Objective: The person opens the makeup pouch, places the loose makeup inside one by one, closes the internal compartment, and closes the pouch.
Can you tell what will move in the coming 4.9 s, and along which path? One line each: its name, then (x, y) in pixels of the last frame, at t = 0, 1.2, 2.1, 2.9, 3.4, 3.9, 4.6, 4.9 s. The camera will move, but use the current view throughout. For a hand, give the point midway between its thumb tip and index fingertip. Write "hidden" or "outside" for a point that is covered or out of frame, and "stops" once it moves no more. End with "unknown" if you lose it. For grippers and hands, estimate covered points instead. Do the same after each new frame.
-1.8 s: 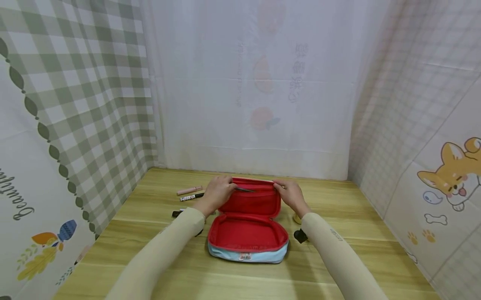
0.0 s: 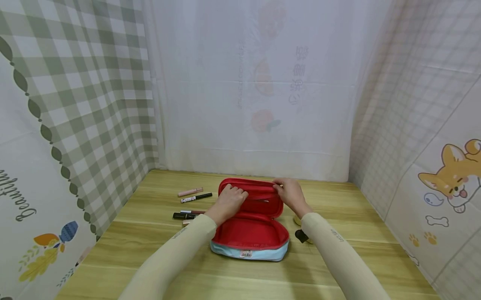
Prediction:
left hand: (248, 199) (198, 192) (187, 206) (191, 213) (191, 213) (195, 212) (193, 210) (192, 208)

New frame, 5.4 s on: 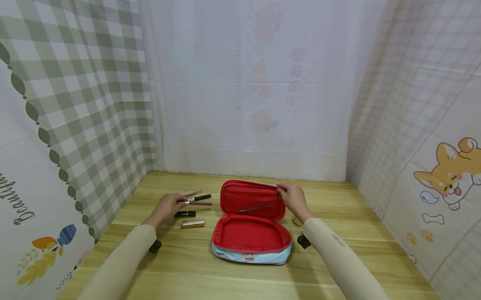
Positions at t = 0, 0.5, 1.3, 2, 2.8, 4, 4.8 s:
mauve makeup brush with silver ferrule: (196, 203) (201, 193) (229, 190) (242, 190) (255, 197) (249, 210) (249, 210)
left hand: (192, 204) (195, 195) (224, 190) (239, 190) (249, 197) (241, 201) (194, 194)

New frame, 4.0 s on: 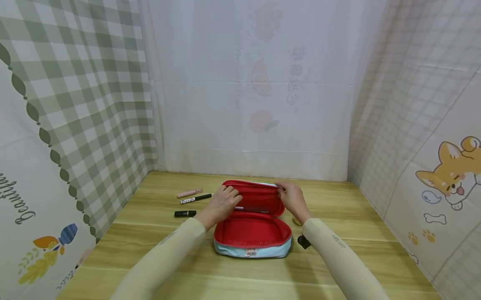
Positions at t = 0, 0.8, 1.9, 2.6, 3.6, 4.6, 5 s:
black and white eyeliner pen: (195, 198) (195, 198) (195, 198) (197, 198) (198, 196) (200, 189) (208, 182)
left hand: (241, 200) (194, 194) (183, 199) (190, 200) (194, 202) (194, 194) (203, 189)

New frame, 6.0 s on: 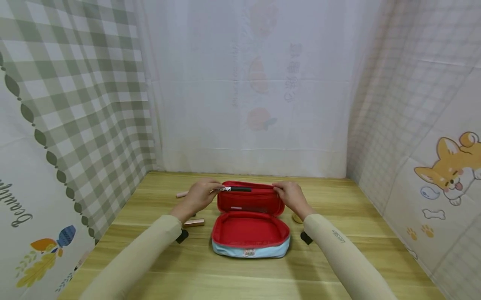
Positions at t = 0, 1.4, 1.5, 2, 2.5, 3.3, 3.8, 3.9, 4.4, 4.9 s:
black and white eyeliner pen: (233, 189) (246, 195) (247, 195) (249, 196) (248, 197) (248, 198) (249, 201) stops
left hand: (226, 191) (240, 197) (241, 197) (243, 199) (243, 201) (244, 203) (244, 198) (243, 200) (231, 198) (210, 191)

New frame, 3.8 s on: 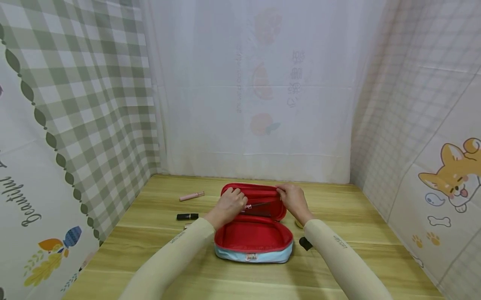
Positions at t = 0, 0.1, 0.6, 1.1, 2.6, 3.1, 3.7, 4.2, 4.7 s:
left hand: (246, 202) (246, 203) (234, 201) (213, 194) (193, 196) (191, 199) (190, 206) (189, 207) (194, 194)

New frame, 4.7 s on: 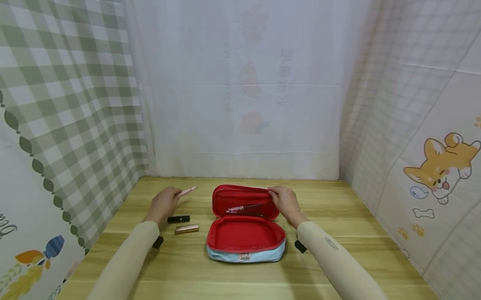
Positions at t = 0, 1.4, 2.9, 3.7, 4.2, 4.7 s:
pale pink mascara tube: (184, 193) (231, 188) (244, 205) stops
left hand: (185, 196) (228, 189) (243, 204) (240, 202) (231, 189) (224, 196)

